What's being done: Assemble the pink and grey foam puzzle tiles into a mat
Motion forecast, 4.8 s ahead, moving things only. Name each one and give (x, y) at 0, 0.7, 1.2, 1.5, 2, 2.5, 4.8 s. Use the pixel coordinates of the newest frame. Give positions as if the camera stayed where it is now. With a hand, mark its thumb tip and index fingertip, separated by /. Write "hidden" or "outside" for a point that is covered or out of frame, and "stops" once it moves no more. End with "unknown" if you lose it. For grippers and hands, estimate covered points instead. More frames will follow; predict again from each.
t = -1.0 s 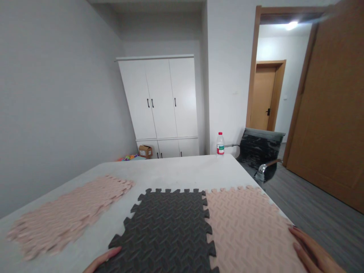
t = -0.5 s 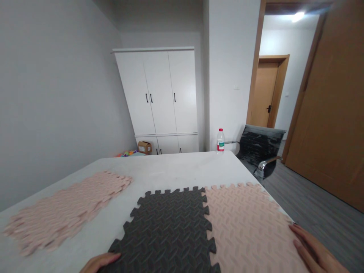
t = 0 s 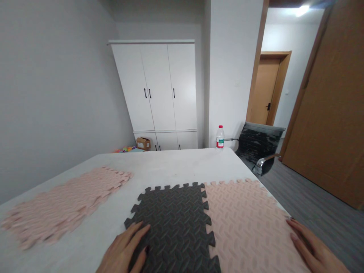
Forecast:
pink foam puzzle tile: (73, 199) (73, 199) (73, 199) (73, 199) (73, 199) (73, 199) (227, 169)
left hand: (143, 251)/(149, 230) (207, 251)/(214, 232) (203, 258)/(212, 233) (206, 254)/(212, 232) (214, 261)/(211, 234) outside/(212, 242) (201, 175)/(201, 177)
right hand: (294, 239)/(289, 224) (294, 241)/(290, 224) (199, 198)/(200, 181) (185, 203)/(191, 186) (186, 201)/(194, 185) (190, 202)/(200, 188) unknown

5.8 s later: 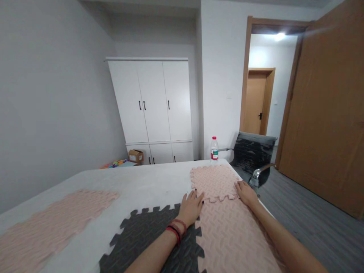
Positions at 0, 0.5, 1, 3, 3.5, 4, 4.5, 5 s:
pink foam puzzle tile: (59, 221) (59, 221) (59, 221) hidden (49, 230) (116, 206) (164, 189) (162, 182)
left hand: (201, 202)/(204, 194) (202, 203)/(206, 196) (206, 205)/(212, 198) unknown

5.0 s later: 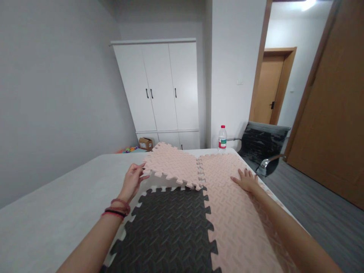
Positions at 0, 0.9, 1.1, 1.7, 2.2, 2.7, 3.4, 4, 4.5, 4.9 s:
pink foam puzzle tile: (172, 166) (178, 171) stops
left hand: (144, 168)/(140, 171) (150, 185)/(148, 185) (152, 185)/(150, 186) (157, 188)/(153, 186) (159, 187)/(166, 179) (162, 189)/(165, 180) (168, 189)/(167, 180) (173, 188)/(168, 179) (175, 186)/(168, 178) (180, 181)/(177, 173)

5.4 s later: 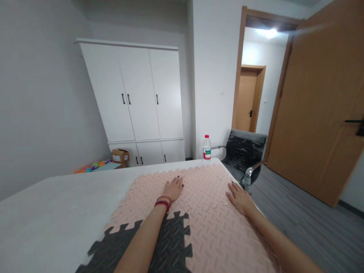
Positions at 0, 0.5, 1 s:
left hand: (184, 188)/(184, 180) (185, 176)/(184, 172) (187, 177)/(186, 171)

